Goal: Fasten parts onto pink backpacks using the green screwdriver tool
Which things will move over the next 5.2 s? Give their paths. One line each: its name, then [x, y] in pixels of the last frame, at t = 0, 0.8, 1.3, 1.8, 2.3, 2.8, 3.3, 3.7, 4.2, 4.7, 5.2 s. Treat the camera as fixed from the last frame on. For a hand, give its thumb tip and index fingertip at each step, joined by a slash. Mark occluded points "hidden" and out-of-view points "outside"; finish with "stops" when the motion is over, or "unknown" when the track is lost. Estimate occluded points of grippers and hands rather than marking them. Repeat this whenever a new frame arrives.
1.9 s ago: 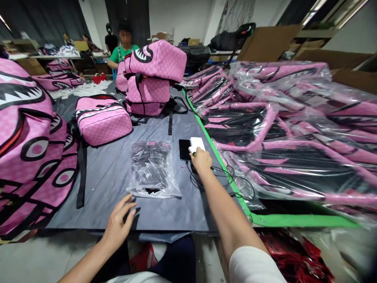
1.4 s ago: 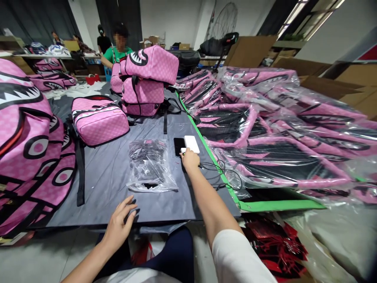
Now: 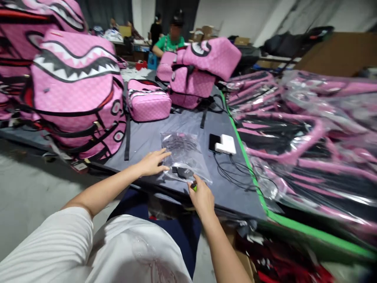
green screwdriver tool: [194, 186] [167, 147] [142, 160] [172, 164] [186, 209] [157, 176] [169, 188] [186, 174] [177, 169] [173, 168] [175, 166]
pink shark backpack: [77, 83] [75, 96] [110, 131] [143, 163] [137, 163] [134, 165] [133, 162] [135, 164] [139, 163] stops
clear plastic bag of tags: [183, 157] [179, 132] [184, 132] stops
left hand: [164, 165]/[166, 152] [90, 115]/[86, 116] unknown
right hand: [188, 182]/[191, 174] [169, 146]/[172, 140] [132, 143]/[134, 141] [165, 164]/[164, 154] [188, 200]/[183, 194] [150, 177]/[151, 165] [165, 177]/[169, 174] [177, 160]/[175, 164] [168, 159]/[166, 165] [166, 158]/[165, 164] [165, 157]/[164, 164]

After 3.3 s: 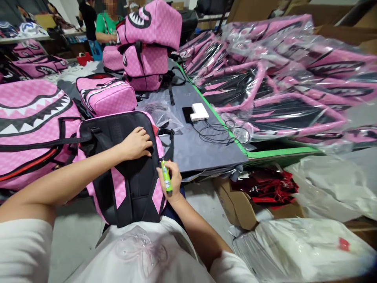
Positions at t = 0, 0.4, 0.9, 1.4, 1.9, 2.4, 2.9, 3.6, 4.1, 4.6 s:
green screwdriver tool: [167, 178] [176, 157] [167, 156] [163, 157] [163, 154] [164, 153] [166, 156] [202, 157] [161, 173] [152, 177]
pink shark backpack: [123, 167] [118, 168] [115, 166] [114, 165] [112, 164] [112, 164] [114, 167] [132, 214] [134, 205] [139, 196]
left hand: [149, 152]/[145, 145] [148, 158]/[147, 154] [147, 159]/[146, 157] [147, 158]/[146, 157] [147, 158]/[145, 157] [148, 159]/[145, 157] [148, 160]/[145, 157] [159, 178]/[143, 173] [127, 153]/[127, 141] [141, 156]/[144, 132]
right hand: [158, 169]/[161, 164] [163, 148]/[162, 152] [154, 151]/[154, 157] [152, 150]/[153, 156] [151, 150]/[153, 157] [151, 150]/[153, 156] [152, 152]/[154, 157] [159, 162]/[161, 162] [148, 165]/[142, 154] [142, 171]/[134, 165]

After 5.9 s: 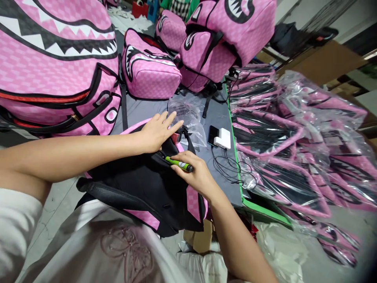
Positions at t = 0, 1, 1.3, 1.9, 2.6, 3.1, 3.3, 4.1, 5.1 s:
green screwdriver tool: [178, 164] [169, 159] [167, 159] [171, 160] [170, 163] [168, 161] [163, 166] [162, 163] [160, 117]
pink shark backpack: [144, 177] [144, 176] [141, 177] [140, 176] [137, 175] [145, 179] [148, 189] [153, 189] [144, 187]
left hand: [160, 149]/[181, 121] [157, 146]/[177, 124] [158, 141]/[173, 126] [158, 141]/[173, 127] [158, 141]/[173, 127] [151, 145]/[173, 126] [141, 150]/[170, 122] [138, 147]/[168, 122] [142, 142]/[152, 116]
right hand: [172, 165]/[169, 160] [169, 162]/[160, 157] [168, 161]/[159, 155] [162, 157]/[162, 155] [163, 157]/[161, 156] [163, 158]/[160, 156] [160, 163]/[156, 161] [160, 163]/[156, 160] [148, 142]/[147, 127]

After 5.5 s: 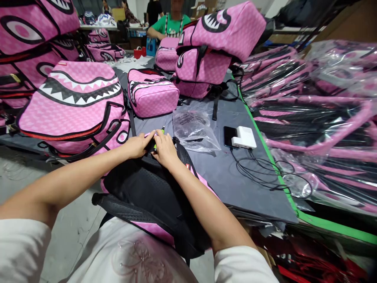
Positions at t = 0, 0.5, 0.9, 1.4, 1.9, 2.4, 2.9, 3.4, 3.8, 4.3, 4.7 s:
green screwdriver tool: [159, 139] [166, 152] [159, 159] [155, 159] [160, 161] [151, 155] [150, 154] [152, 157] [156, 159] [155, 158] [213, 149]
pink shark backpack: [153, 197] [154, 197] [148, 193] [147, 194] [150, 194] [149, 193] [150, 192] [152, 191] [153, 193] [148, 190] [149, 189]
right hand: [155, 152]/[152, 138] [161, 150]/[160, 148] [155, 159]/[152, 156] [154, 162]/[148, 157] [157, 163]/[152, 159] [160, 163]/[148, 160] [157, 163]/[147, 159] [156, 162]/[147, 157] [156, 163]/[148, 156] [155, 161]/[148, 155] [209, 149]/[208, 151]

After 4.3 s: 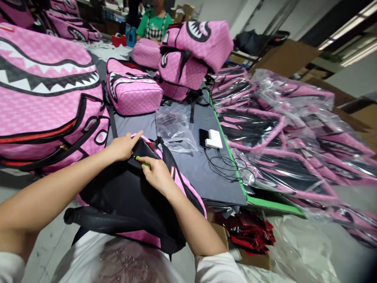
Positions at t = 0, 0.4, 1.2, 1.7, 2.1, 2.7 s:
green screwdriver tool: [144, 163] [196, 152] [174, 145] [203, 143] [181, 154] [143, 164]
pink shark backpack: [135, 197] [137, 195] [144, 190] [141, 196] [136, 211] [138, 197]
black and pink card tag: hidden hidden hidden [180, 145] [152, 139] hidden
left hand: [133, 151]/[142, 132] [133, 150]/[142, 132] [136, 153]/[143, 131] [146, 151]/[146, 130] [150, 140]/[145, 145] [130, 166]/[124, 142]
right hand: [144, 166]/[136, 160] [194, 152]/[191, 153] [176, 146]/[178, 144] [186, 141]/[183, 140] [161, 150]/[161, 149] [150, 165]/[146, 165]

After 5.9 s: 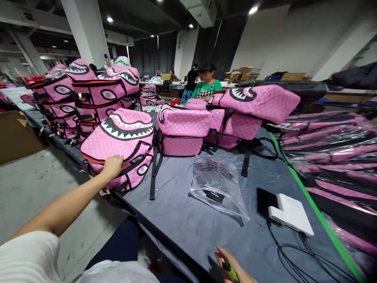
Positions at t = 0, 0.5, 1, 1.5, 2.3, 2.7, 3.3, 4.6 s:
green screwdriver tool: hidden [212, 270] [215, 281] [141, 238] [177, 250] [202, 259] [193, 254] [200, 235]
pink shark backpack: [118, 140] [93, 113] [140, 234] [141, 242] [156, 233] [154, 229] [154, 217] [152, 206]
left hand: [122, 165]/[120, 163] [29, 87]/[44, 105] [94, 246]/[102, 245] [148, 234]/[159, 227] [192, 230]/[187, 217] [185, 210]/[185, 198] [179, 216]/[184, 215] [177, 220]/[177, 220]

